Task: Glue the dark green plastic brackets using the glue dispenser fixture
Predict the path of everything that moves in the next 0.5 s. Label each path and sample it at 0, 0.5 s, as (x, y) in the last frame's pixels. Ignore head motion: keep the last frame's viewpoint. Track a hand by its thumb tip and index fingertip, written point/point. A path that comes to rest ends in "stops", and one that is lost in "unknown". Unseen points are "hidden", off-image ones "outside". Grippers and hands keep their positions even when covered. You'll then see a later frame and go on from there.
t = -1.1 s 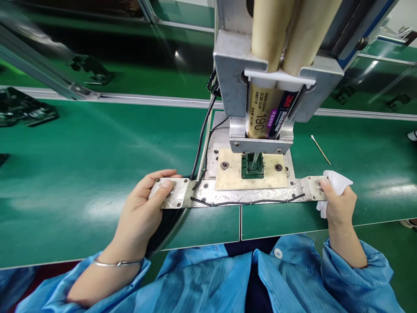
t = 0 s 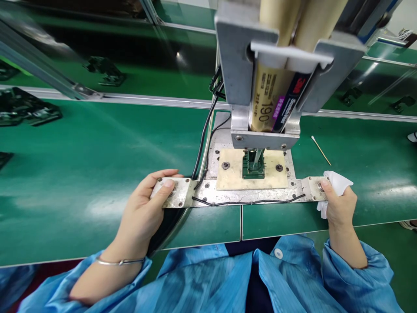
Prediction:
left hand: (176, 177)/(177, 172) (191, 175)/(183, 151)

